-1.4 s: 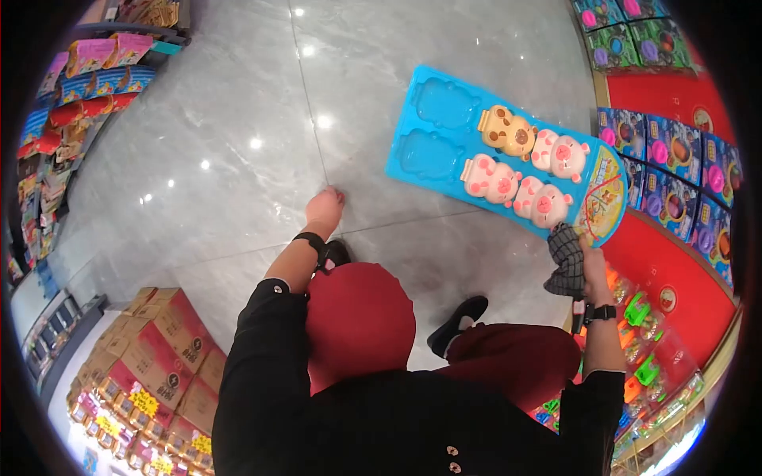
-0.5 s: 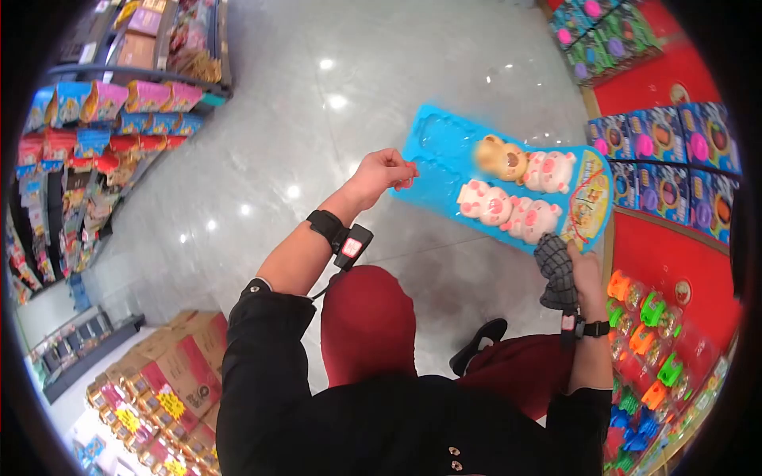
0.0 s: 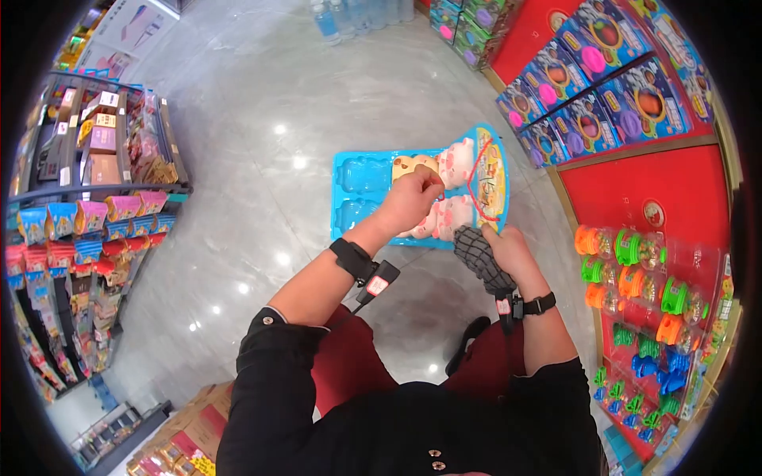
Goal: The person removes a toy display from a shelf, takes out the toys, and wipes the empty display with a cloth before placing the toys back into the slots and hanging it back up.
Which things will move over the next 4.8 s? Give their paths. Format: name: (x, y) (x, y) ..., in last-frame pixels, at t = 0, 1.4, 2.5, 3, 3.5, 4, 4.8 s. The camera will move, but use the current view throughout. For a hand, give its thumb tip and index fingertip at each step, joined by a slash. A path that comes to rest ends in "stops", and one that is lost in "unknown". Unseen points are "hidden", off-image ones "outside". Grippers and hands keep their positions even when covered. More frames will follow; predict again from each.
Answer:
blue hanging display tray with pig and bear toys: (426, 195) (427, 195) (443, 208) hidden hidden hidden hidden
dark gray checked cloth: (481, 258) (480, 257) (476, 361) hidden hidden hidden hidden
left hand: (439, 186)/(436, 188) (475, 179)/(473, 171) (574, 296)/(578, 290) unknown
right hand: (482, 225)/(490, 240) (482, 224)/(487, 236) (484, 328)/(485, 303) unknown

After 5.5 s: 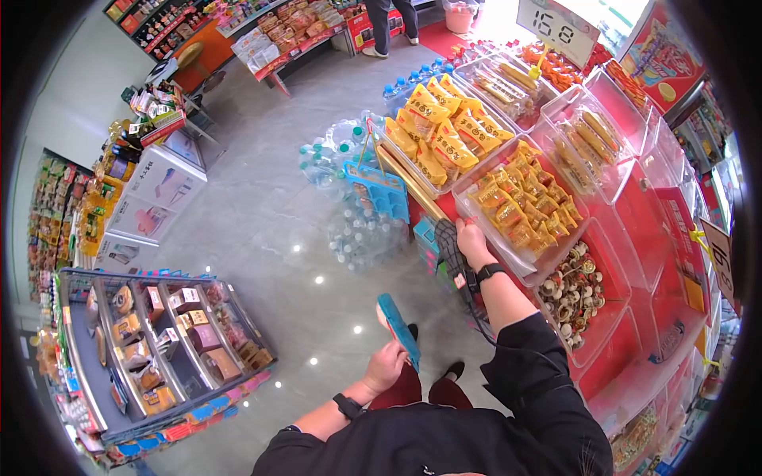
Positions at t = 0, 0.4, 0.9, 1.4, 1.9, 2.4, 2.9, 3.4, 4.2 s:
blue hanging display tray with pig and bear toys: (399, 330) (416, 328) (453, 329) (490, 319) (496, 322) (495, 316) (484, 305) (484, 305) hidden
dark gray checked cloth: (449, 248) (470, 303) (501, 423) (516, 407) (537, 375) (521, 408) (507, 450) outside outside
left hand: (406, 352)/(403, 352) (423, 349)/(421, 347) (472, 332)/(467, 332) (525, 315)/(519, 314) (543, 301)/(540, 301) (546, 298)/(541, 298) (488, 359)/(483, 353) (478, 410)/(478, 402) outside
right hand: (454, 220)/(458, 224) (470, 273)/(475, 262) (506, 411)/(512, 401) (523, 394)/(533, 378) (553, 356)/(561, 357) (531, 396)/(539, 387) (521, 435)/(521, 434) outside outside

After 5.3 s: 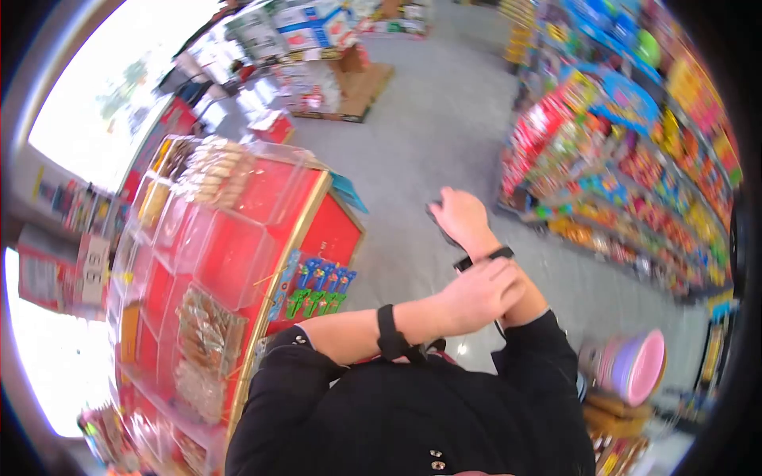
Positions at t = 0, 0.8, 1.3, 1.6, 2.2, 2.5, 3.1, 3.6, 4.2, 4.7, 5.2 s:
dark gray checked cloth: (438, 220) (416, 117) (354, 94) (340, 87) (307, 78) (299, 81) (249, 90) (212, 88) (206, 115) (217, 128) (226, 138)
left hand: (502, 308)/(520, 283) (453, 109)/(458, 93) (387, 59)/(381, 50) (360, 48)/(355, 41) (320, 36)/(314, 32) (302, 45)/(296, 42) (253, 54)/(245, 52) (222, 65)/(217, 65) (208, 80)/(203, 80) (199, 103)/(194, 104) (201, 124)/(197, 128)
right hand: (431, 207)/(445, 201) (406, 109)/(414, 105) (342, 92)/(347, 90) (333, 87)/(337, 84) (301, 80)/(301, 79) (289, 86)/(289, 87) (240, 94)/(243, 94) (203, 99)/(205, 99) (205, 116)/(206, 116) (210, 131)/(213, 131) (226, 138)/(226, 139)

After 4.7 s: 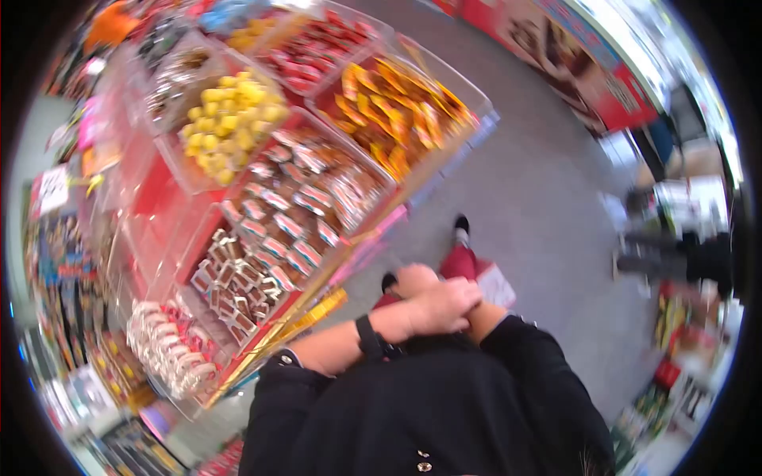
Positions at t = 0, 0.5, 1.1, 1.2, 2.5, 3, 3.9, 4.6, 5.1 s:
dark gray checked cloth: (427, 283) (433, 262) (426, 252) (425, 250) (436, 261) (431, 260) (404, 273) (427, 250) (428, 245)
left hand: (462, 323)/(477, 305) (479, 237)/(476, 219) (458, 234)/(454, 219) (460, 238)/(455, 226) (482, 264)/(481, 254) (476, 260)/(473, 254) (476, 273)/(479, 268) (481, 269)/(482, 257) (480, 265)/(483, 252)
right hand: (392, 287)/(404, 285) (432, 264)/(437, 258) (414, 237)/(417, 231) (415, 240)/(418, 234) (423, 261)/(424, 253) (419, 261)/(420, 253) (410, 275)/(405, 265) (412, 280)/(407, 271) (416, 272)/(410, 268)

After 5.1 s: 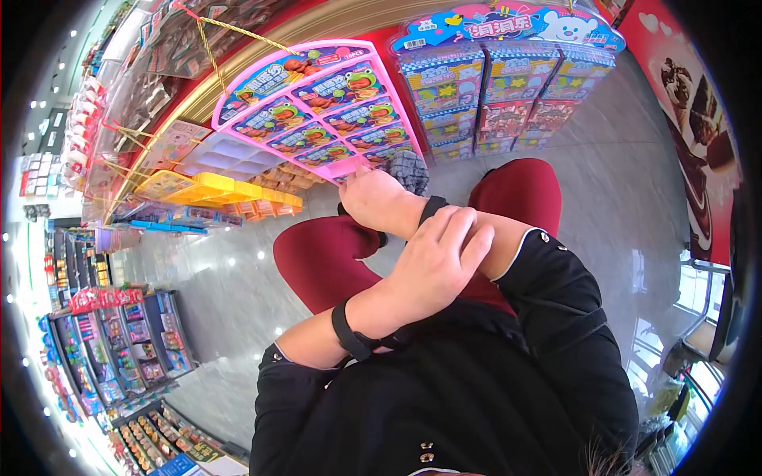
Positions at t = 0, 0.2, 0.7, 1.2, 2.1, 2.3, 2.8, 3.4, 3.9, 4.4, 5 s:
dark gray checked cloth: (407, 173) (413, 165) (399, 182) (403, 165) (334, 156) (408, 132) (347, 190) (415, 211) (394, 188) (381, 206) (339, 199)
pink hanging display tray of boxed toys: (325, 117) (326, 117) (321, 118) (321, 118) (320, 116) (313, 113) (313, 122) (313, 122) (303, 118) (280, 128) (283, 141)
small blue toy box with frog and burger picture: (270, 120) (271, 120) (268, 120) (268, 120) (269, 121) (267, 120) (268, 122) (268, 122) (269, 124) (249, 131) (254, 149)
left hand: (468, 262)/(487, 226) (458, 277)/(469, 258) (459, 252)/(473, 227) (454, 250)/(465, 229) (466, 269)/(462, 237) (463, 273)/(462, 243) (488, 271)/(467, 211) (302, 181)/(285, 171) (262, 143)/(250, 143) (224, 128)/(204, 124) (227, 147)/(235, 134)
right hand: (355, 202)/(354, 191) (362, 192)/(360, 181) (356, 219)/(356, 208) (347, 189)/(351, 184) (331, 159)/(346, 141) (336, 148)/(343, 134) (350, 193)/(358, 183) (392, 194)/(399, 167) (375, 167)/(382, 138) (365, 192)/(365, 164) (328, 190)/(322, 161)

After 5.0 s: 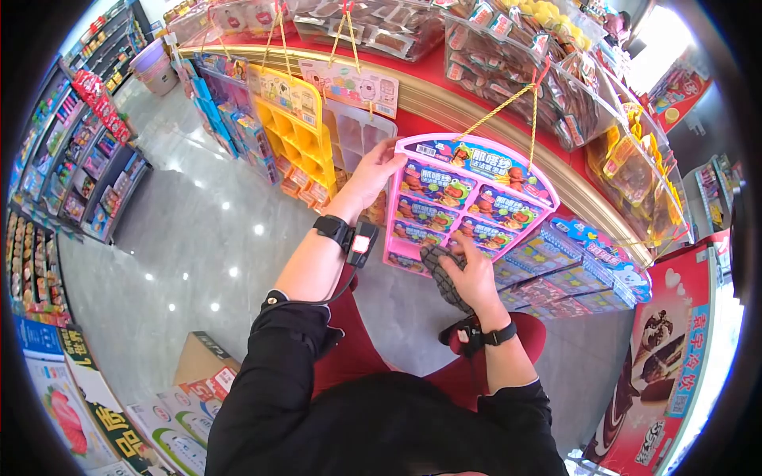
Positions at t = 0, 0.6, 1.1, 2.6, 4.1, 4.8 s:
dark gray checked cloth: (443, 274) (431, 211) (427, 203) (479, 231) (426, 208) (481, 288)
pink hanging display tray of boxed toys: (462, 207) (456, 212) (460, 209) (471, 209) (470, 192) (463, 201)
small blue toy box with frog and burger picture: (436, 186) (423, 185) (423, 180) (445, 182) (446, 176) (435, 242)
left hand: (402, 150)/(408, 145) (400, 154)/(408, 153) (400, 153)/(410, 152) (403, 149)/(414, 154) (425, 181)/(435, 151) (423, 265)/(412, 241)
right hand: (442, 261)/(454, 237) (428, 219)/(448, 173) (423, 208)/(446, 168) (428, 202)/(441, 183) (423, 214)/(445, 176) (494, 277)/(508, 263)

